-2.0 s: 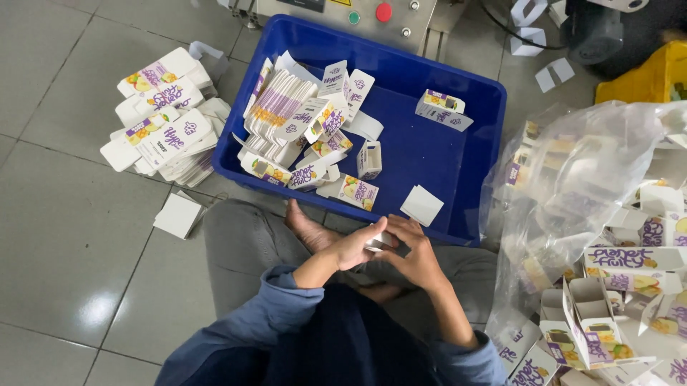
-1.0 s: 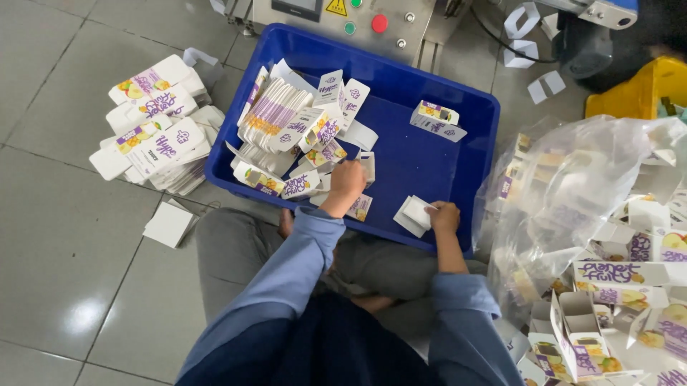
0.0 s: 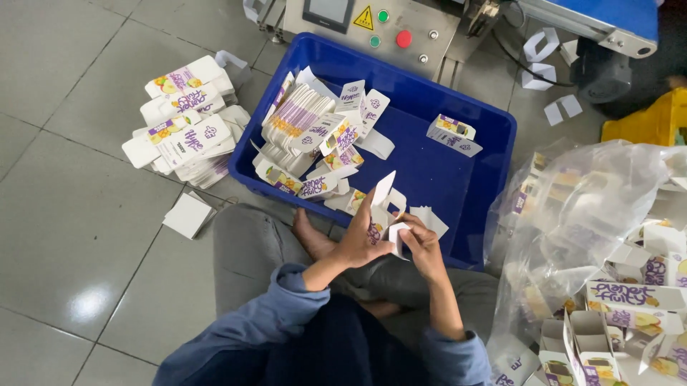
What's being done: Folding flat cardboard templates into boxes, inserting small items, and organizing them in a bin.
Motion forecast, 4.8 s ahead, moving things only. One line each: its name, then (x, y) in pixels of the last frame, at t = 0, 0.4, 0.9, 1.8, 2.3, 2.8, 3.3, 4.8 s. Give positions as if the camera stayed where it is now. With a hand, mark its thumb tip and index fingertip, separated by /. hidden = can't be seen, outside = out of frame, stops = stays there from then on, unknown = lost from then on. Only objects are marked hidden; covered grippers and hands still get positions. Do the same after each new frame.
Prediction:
folded white insert card: (398, 238) (425, 247) (417, 243) hidden hidden hidden hidden hidden
small open fruit-print box: (381, 212) (377, 215) (388, 229) (394, 226) (417, 243) (660, 366) hidden hidden
small open fruit-print box: (353, 202) (353, 202) (353, 202) (353, 202) (353, 202) (353, 202) (370, 209) hidden
small open fruit-print box: (318, 186) (318, 186) (318, 186) (318, 186) (318, 186) (318, 186) (318, 186) (334, 188)
left hand: (397, 245)/(379, 189) (382, 243)/(377, 210) (401, 243)/(395, 209) (396, 235)/(396, 216) (406, 282)/(395, 213) (400, 249)/(398, 222) (353, 232)/(349, 210) (333, 204)/(325, 168)
right hand: (401, 231)/(393, 230) (423, 234)/(412, 236) (437, 239)/(429, 247) (392, 236)/(395, 253) (415, 251)/(425, 242) outside/(685, 341) (371, 233)/(375, 195) (493, 276)/(513, 249)

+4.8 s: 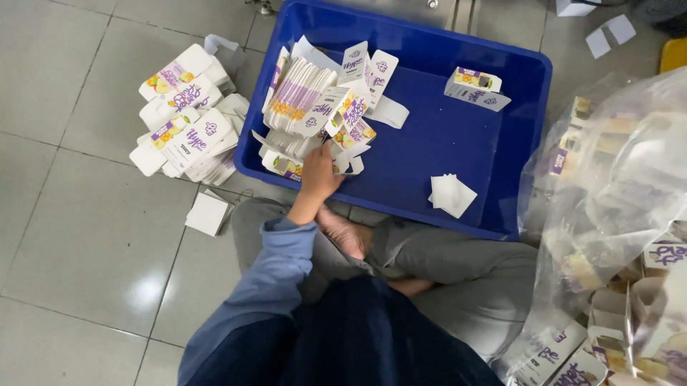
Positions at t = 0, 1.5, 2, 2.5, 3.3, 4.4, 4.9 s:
small open fruit-print box: (341, 161) (365, 178) (383, 191) (386, 189) (375, 182) (383, 189) (532, 229)
folded white insert card: hidden (432, 177) (398, 197) hidden hidden hidden hidden
left hand: (341, 179)/(327, 142) (380, 200)/(358, 180) (392, 210)/(374, 183) (390, 211)/(374, 182) (375, 198)/(357, 173) (384, 210)/(363, 182) (410, 246)/(390, 201)
right hand: (523, 245)/(547, 214) (443, 186)/(426, 165) (410, 207)/(399, 194) (389, 197)/(384, 195) (383, 184)/(366, 175) (382, 196)/(381, 204) (552, 230)/(568, 238)

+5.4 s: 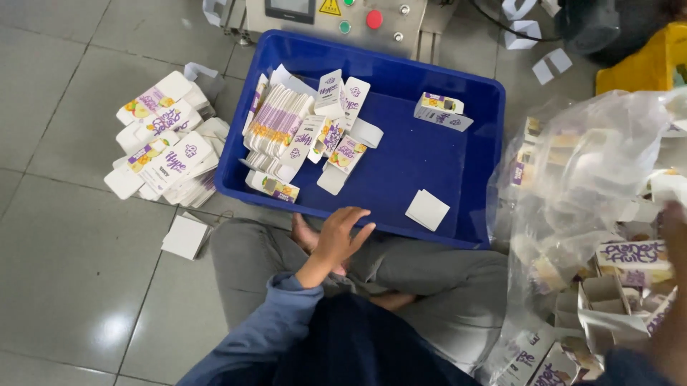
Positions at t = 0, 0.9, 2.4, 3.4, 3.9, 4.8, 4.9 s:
small open fruit-print box: (346, 154) (361, 158) (366, 196) (373, 182) stops
stack of white cards: (185, 236) (185, 236) (185, 236) (203, 235) (202, 256) stops
Hype printed carton: (169, 163) (169, 163) (169, 163) (169, 163) (178, 151) (349, 204) (364, 219)
left hand: (374, 226)/(369, 212) (365, 203)/(345, 182) (342, 199)/(338, 183) (223, 243)/(191, 232) (182, 185)/(149, 130) (354, 238)/(318, 197) (344, 226)/(346, 225)
right hand: (613, 197)/(641, 175) (364, 191)/(383, 165) (425, 205)/(434, 192) (311, 233)/(302, 224) (313, 247)/(304, 240) (358, 213)/(366, 191) (383, 221)/(392, 198)

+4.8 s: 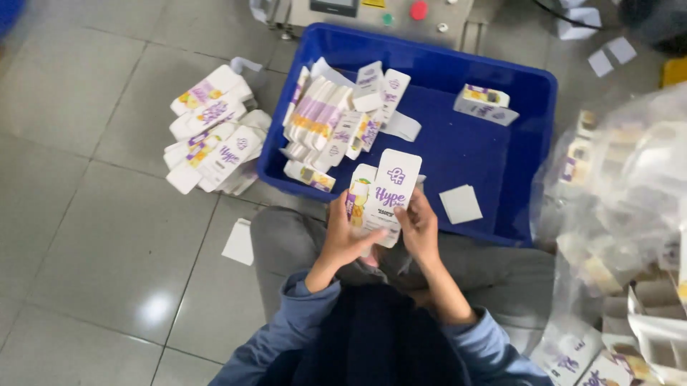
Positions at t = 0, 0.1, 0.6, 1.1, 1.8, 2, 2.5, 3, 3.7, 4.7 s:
Hype printed carton: (386, 198) (403, 215) (431, 224) (440, 187) (445, 195) (452, 209) (489, 217) (484, 259) (474, 266) (467, 280)
Hype printed carton: hidden hidden (398, 211) (368, 163) (386, 157) stops
left hand: (389, 234)/(354, 189) (379, 220)/(380, 219) (393, 227)/(386, 226) (361, 158)/(321, 130) (425, 208)/(416, 204) (417, 199)/(413, 223) (414, 211)/(418, 189) (449, 247)/(441, 205) (442, 253)/(410, 183) (418, 251)/(413, 182)
right hand: (394, 208)/(403, 185) (420, 218)/(430, 194) (428, 222)/(435, 219) (451, 183)/(449, 177) (426, 207)/(443, 178) (439, 204)/(474, 172) (442, 232)/(463, 189) (453, 223)/(451, 208) (427, 217)/(472, 205) (437, 211)/(424, 197)

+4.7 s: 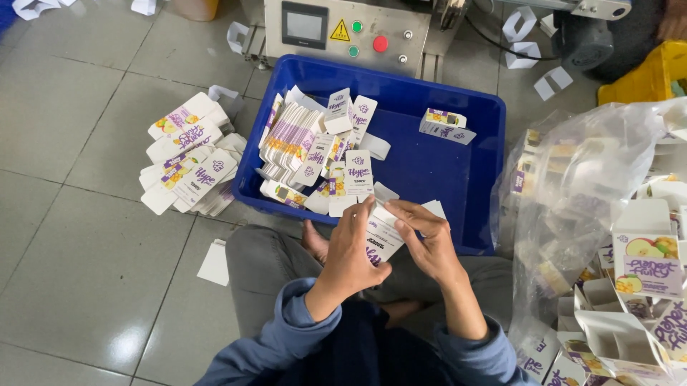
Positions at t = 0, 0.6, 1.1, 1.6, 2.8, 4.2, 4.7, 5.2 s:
Hype printed carton: (381, 234) (382, 239) (384, 268) (432, 142) stops
Hype printed carton: (353, 177) (353, 177) (353, 177) (354, 176) (385, 212) (383, 253) (378, 234) (377, 239)
left hand: (384, 261)/(375, 195) (382, 264)/(378, 197) (402, 287)/(376, 215) (341, 188)/(330, 180) (394, 233)/(378, 235) (383, 240)/(377, 215) (387, 254)/(367, 193) (386, 256)/(368, 192)
right hand: (398, 221)/(386, 209) (387, 231)/(380, 205) (396, 245)/(394, 231) (441, 214)/(468, 193) (374, 214)/(388, 217) (402, 234)/(433, 193) (393, 223)/(394, 220) (393, 216)/(387, 202)

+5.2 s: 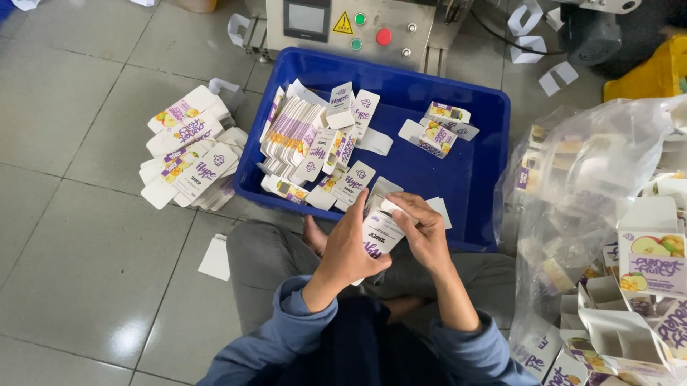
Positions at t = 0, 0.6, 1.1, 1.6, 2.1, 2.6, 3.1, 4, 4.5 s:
Hype printed carton: (378, 236) (378, 239) (374, 263) (454, 185) stops
Hype printed carton: (347, 183) (347, 183) (347, 183) (347, 183) (338, 180) (347, 182) (377, 208) (386, 223) (387, 221)
left hand: (386, 253)/(368, 189) (385, 259)/(362, 189) (381, 277)/(358, 213) (300, 218)/(284, 195) (227, 213)/(212, 200) (282, 215)/(277, 207) (379, 227)/(387, 206) (388, 264)/(379, 208) (392, 259)/(372, 207)
right hand: (394, 213)/(388, 199) (377, 234)/(379, 207) (383, 253)/(380, 237) (466, 166)/(494, 143) (355, 199)/(340, 188) (370, 173)/(365, 169) (392, 216)/(395, 195) (382, 243)/(381, 217) (377, 237)/(397, 204)

